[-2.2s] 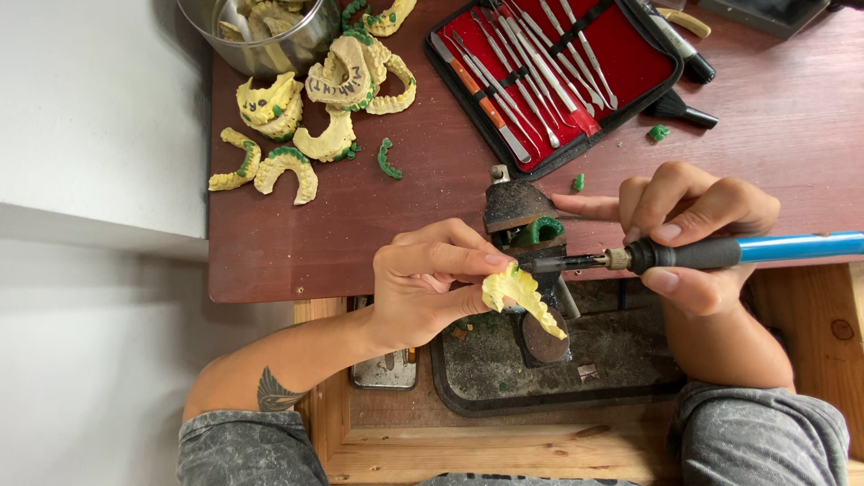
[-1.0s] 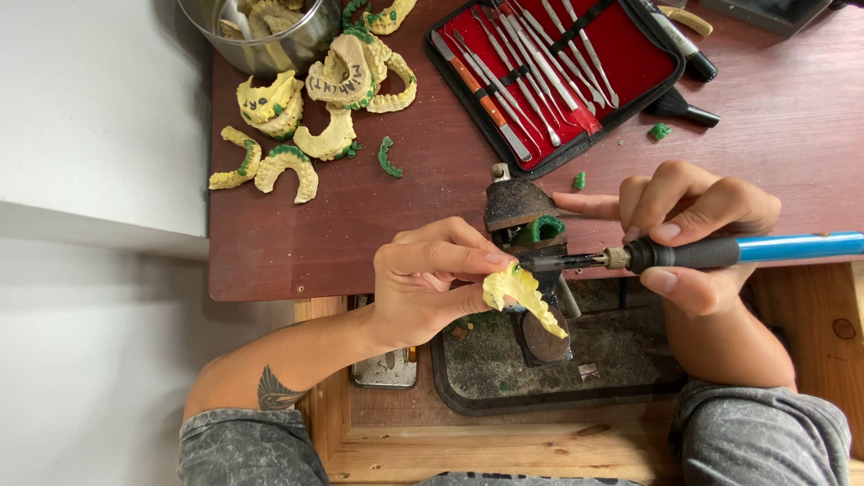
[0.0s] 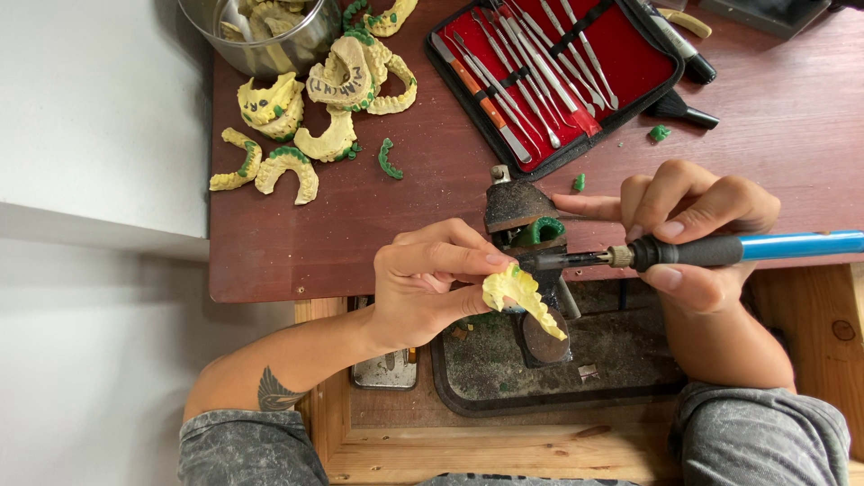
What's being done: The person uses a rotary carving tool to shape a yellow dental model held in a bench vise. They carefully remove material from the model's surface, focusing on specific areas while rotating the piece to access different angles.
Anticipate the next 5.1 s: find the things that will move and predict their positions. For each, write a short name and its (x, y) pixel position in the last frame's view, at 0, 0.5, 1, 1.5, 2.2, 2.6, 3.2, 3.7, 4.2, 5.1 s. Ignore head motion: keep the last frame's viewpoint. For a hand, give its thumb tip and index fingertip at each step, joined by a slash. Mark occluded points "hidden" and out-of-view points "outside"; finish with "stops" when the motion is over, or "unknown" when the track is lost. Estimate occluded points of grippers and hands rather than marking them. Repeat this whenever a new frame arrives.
yellow dental arch model: (521, 288) (522, 288) (507, 274) (491, 266) (490, 265) (479, 282) (488, 318) (499, 333) stops
blue-handled soldering iron style wax tool: (697, 251) (698, 249) (745, 213) (767, 175) (777, 165) (761, 173) (752, 178) stops
left hand: (499, 299)/(497, 264) (499, 301)/(497, 267) (484, 280)/(490, 245) (475, 271)/(496, 232) (473, 258)/(498, 225) (481, 295)/(477, 272) (473, 311)/(480, 334) (482, 325)/(506, 364) (504, 357)/(509, 368) (473, 325)/(493, 318)
right hand: (657, 268)/(678, 239) (657, 269)/(680, 239) (727, 226)/(747, 195) (754, 183)/(784, 156) (774, 178)/(800, 140) (749, 185)/(774, 149) (734, 189)/(756, 157) stops

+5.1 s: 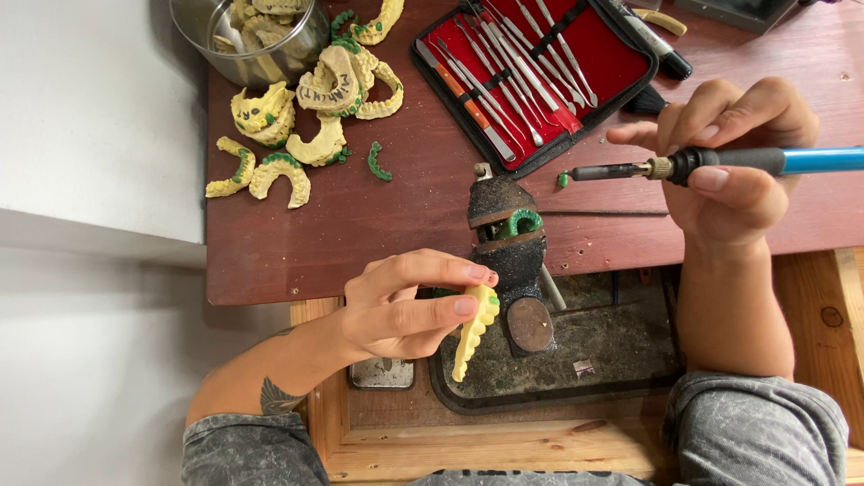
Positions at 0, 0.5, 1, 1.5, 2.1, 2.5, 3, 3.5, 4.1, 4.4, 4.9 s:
yellow dental arch model: (478, 319) (466, 305) (461, 274) (473, 251) (480, 263) (482, 265) (485, 266) (483, 268) (483, 275) stops
blue-handled soldering iron style wax tool: (718, 165) (718, 166) (718, 165) (709, 174) (701, 178) (701, 178) (703, 177) (690, 203) (660, 234) stops
left hand: (455, 313)/(472, 304) (455, 286)/(466, 281) (456, 287)/(460, 248) (459, 255)/(463, 199) (469, 265)/(480, 237) (470, 267)/(476, 237) (472, 266)/(478, 235) (468, 262)/(467, 233) (467, 261)/(465, 238) stops
right hand: (703, 170)/(718, 140) (704, 172)/(719, 140) (703, 174)/(717, 140) (680, 187)/(697, 159) (665, 189)/(683, 168) (663, 189)/(683, 170) (666, 189)/(682, 169) (655, 226)/(668, 191) (628, 258)/(641, 226) stops

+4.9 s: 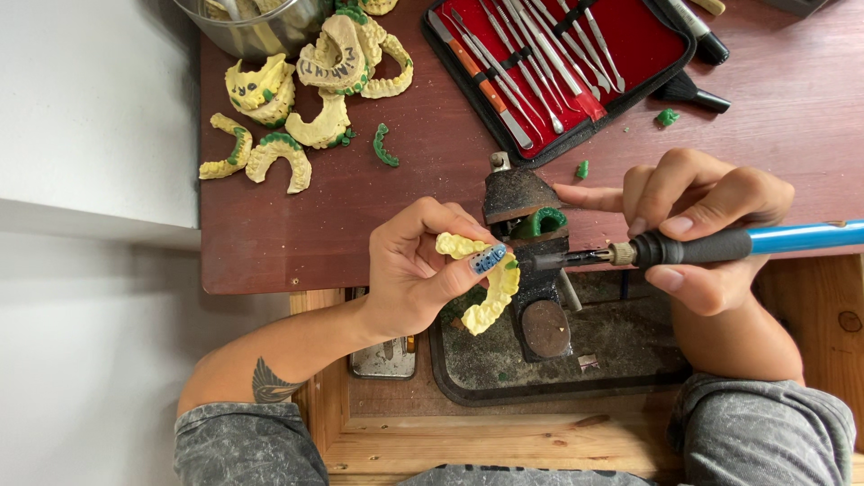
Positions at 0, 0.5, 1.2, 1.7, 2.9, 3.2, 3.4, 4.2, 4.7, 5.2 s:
blue-handled soldering iron style wax tool: (699, 246) (701, 245) (701, 246) (700, 247) (699, 251) (703, 250) (705, 245) (725, 183) stops
left hand: (481, 260)/(480, 241) (482, 261)/(478, 240) (480, 263)/(477, 240) (477, 264)/(477, 240) (480, 264)/(478, 238) (482, 263)/(480, 237) (482, 265)/(481, 239) (486, 264)/(486, 224) stops
right hand: (658, 270)/(684, 238) (659, 271)/(685, 235) (662, 274)/(690, 231) (661, 273)/(691, 234) (657, 274)/(689, 239) (666, 277)/(696, 234) (671, 274)/(694, 233) (701, 189)/(721, 172) stops

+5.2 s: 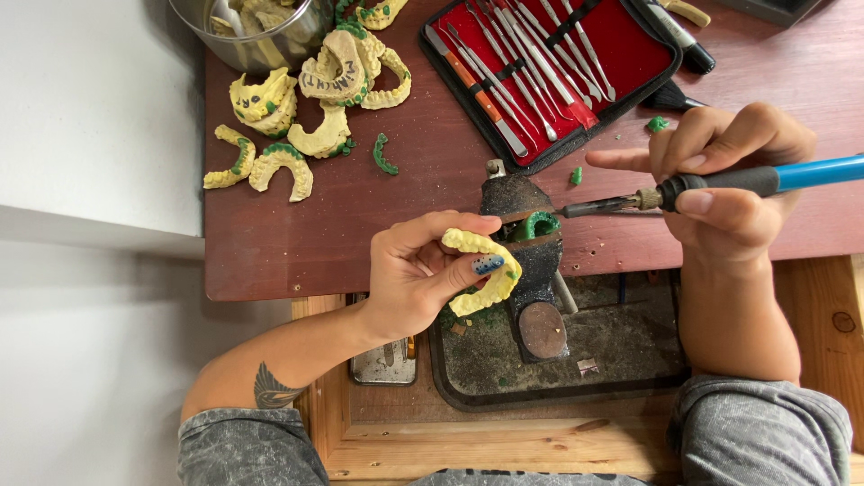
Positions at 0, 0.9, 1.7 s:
blue-handled soldering iron style wax tool: (715, 186) (719, 193) (693, 246)
right hand: (689, 192)/(710, 175) (709, 203)/(720, 177) (657, 271)/(672, 238)

